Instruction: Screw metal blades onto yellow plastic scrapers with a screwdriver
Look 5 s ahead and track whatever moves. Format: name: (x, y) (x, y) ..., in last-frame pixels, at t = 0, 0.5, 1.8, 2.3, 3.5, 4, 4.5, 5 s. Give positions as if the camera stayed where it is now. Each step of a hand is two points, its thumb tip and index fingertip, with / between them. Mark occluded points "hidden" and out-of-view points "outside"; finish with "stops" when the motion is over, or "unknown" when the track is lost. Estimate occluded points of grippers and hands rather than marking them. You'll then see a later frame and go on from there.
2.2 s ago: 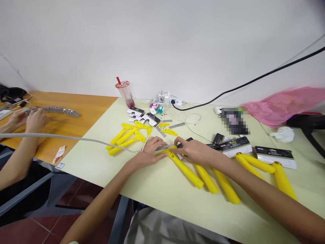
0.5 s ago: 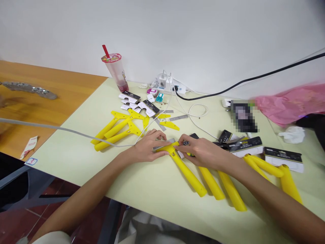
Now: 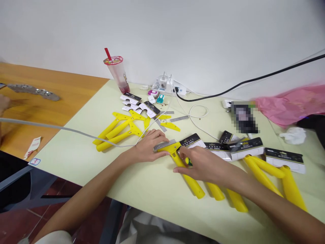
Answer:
yellow plastic scraper: (184, 169) (187, 163) (259, 151) (251, 158) (228, 159) (230, 156) (230, 158) (228, 159)
metal scraper blade: (165, 145) (159, 138) (170, 137) (182, 127) (201, 124) (204, 123) stops
green and yellow screwdriver: (188, 161) (189, 154) (262, 127) (252, 134) (225, 139) (227, 135) (226, 135) (224, 137)
left hand: (169, 154)/(169, 143) (168, 142)/(168, 136) (170, 140)/(164, 138) (189, 115)/(183, 118) (200, 128)/(196, 133) (204, 130)/(201, 132) (205, 130)/(201, 134) (202, 129)/(201, 133)
right hand: (176, 166)/(184, 159) (180, 158)/(181, 150) (237, 121)/(223, 137) (227, 127)/(221, 145) (203, 140)/(208, 151) (205, 136)/(208, 148) (204, 135)/(202, 143) (202, 137)/(201, 146)

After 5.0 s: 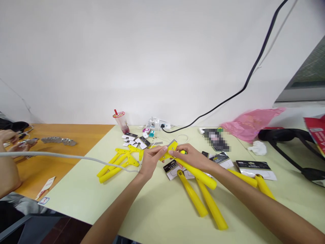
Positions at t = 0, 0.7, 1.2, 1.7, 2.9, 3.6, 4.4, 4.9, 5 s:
yellow plastic scraper: (189, 167) (189, 167) (189, 165) (199, 154) (178, 171) (143, 156) (124, 152) stops
metal scraper blade: (170, 144) (170, 144) (170, 141) (193, 121) (171, 144) (147, 136) (128, 135) stops
green and yellow screwdriver: (183, 152) (183, 152) (185, 148) hidden (181, 160) (191, 145) (143, 156) (144, 158) (148, 159)
left hand: (168, 148)/(171, 152) (167, 148)/(169, 151) (167, 149)/(168, 142) (195, 148)/(196, 127) (174, 151)/(172, 155) (147, 141)/(142, 144) (125, 138)/(125, 143) stops
right hand: (168, 153)/(174, 161) (168, 153)/(174, 161) (170, 147)/(175, 156) (193, 127)/(192, 140) (174, 168)/(170, 150) (176, 148)/(176, 141) (141, 165)/(138, 162) (144, 165)/(143, 164) (146, 165)/(146, 165)

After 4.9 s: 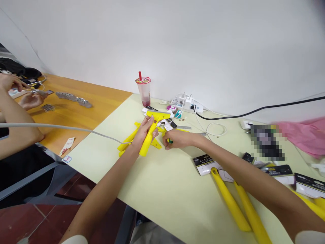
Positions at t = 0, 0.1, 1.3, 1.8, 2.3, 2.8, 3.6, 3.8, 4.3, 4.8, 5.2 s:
yellow plastic scraper: (150, 132) (151, 133) (170, 152) (173, 162) (173, 162) (173, 161) (173, 162) (173, 162) (170, 153) stops
metal scraper blade: (159, 112) (160, 112) (187, 136) hidden hidden hidden hidden hidden (189, 138) hidden hidden
green and yellow screwdriver: (169, 141) (174, 145) (208, 137) (201, 144) (200, 142) (201, 143) (201, 143) (202, 141) (209, 138) (205, 141) (203, 141)
left hand: (155, 116)/(153, 119) (157, 117)/(154, 120) (180, 138)/(177, 139) (187, 149)/(182, 147) (188, 151)/(181, 147) (188, 150)/(181, 147) (190, 151)/(182, 148) (189, 151)/(182, 148) (181, 140)/(177, 139) stops
right hand: (168, 148)/(168, 148) (172, 150)/(172, 151) (196, 138)/(195, 140) (190, 144)/(189, 148) (188, 146)/(189, 149) (190, 144)/(187, 147) (190, 144)/(190, 147) (188, 144)/(193, 146) (194, 138)/(190, 139) (193, 142)/(191, 144) (191, 145)/(190, 146)

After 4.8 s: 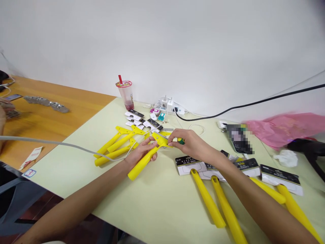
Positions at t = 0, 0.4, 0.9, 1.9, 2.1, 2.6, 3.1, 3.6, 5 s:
yellow plastic scraper: (147, 157) (147, 158) (148, 158) (149, 156) (148, 156) (148, 155) (147, 153) (133, 139) (142, 147)
green and yellow screwdriver: (181, 141) (179, 142) (180, 141) (185, 137) (186, 138) (187, 136) (184, 137) (186, 150) (178, 141)
left hand: (158, 142)/(156, 140) (159, 144)/(157, 142) (159, 144)/(157, 143) (160, 142)/(159, 142) (159, 142)/(159, 141) (160, 142)/(159, 143) (156, 138)/(155, 139) (139, 124)/(136, 125) (151, 132)/(148, 136)
right hand: (171, 143)/(168, 145) (169, 146)/(168, 147) (168, 147)/(168, 146) (171, 140)/(172, 142) (173, 141)/(175, 143) (177, 138)/(177, 140) (176, 140)/(176, 140) (183, 164)/(185, 159) (172, 147)/(173, 144)

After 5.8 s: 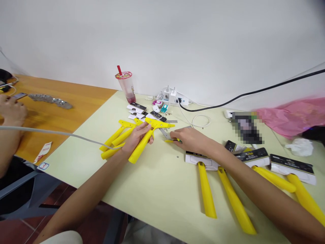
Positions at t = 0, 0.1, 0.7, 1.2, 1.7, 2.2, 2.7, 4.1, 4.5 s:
yellow plastic scraper: (145, 140) (145, 139) (147, 143) (147, 142) (148, 143) (155, 151) stops
metal scraper blade: hidden hidden hidden (171, 144) (180, 133) (175, 138) hidden (175, 137) (176, 137)
green and yellow screwdriver: (179, 140) (178, 141) (180, 140) (179, 141) (187, 128) (184, 131) (184, 133) (186, 130) (186, 131)
left hand: (154, 125)/(151, 128) (154, 124)/(151, 128) (158, 128)/(154, 133) (158, 128)/(154, 132) (160, 131)/(157, 135) (166, 142)/(165, 145) (167, 142)/(167, 143) (168, 142)/(170, 146) (167, 142)/(170, 146)
right hand: (175, 141)/(175, 143) (175, 143)/(176, 146) (174, 145)/(172, 144) (176, 148)/(177, 146) (176, 132)/(184, 135) (172, 137)/(172, 137) (175, 143)/(171, 140) (171, 137)/(175, 137) (171, 138)/(175, 138)

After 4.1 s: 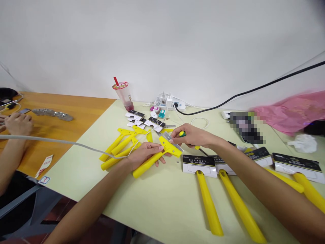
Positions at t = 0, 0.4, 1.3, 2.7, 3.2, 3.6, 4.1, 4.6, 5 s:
left hand: (165, 148)/(169, 152) (165, 148)/(169, 152) (166, 148)/(166, 150) (165, 147)/(163, 147) stops

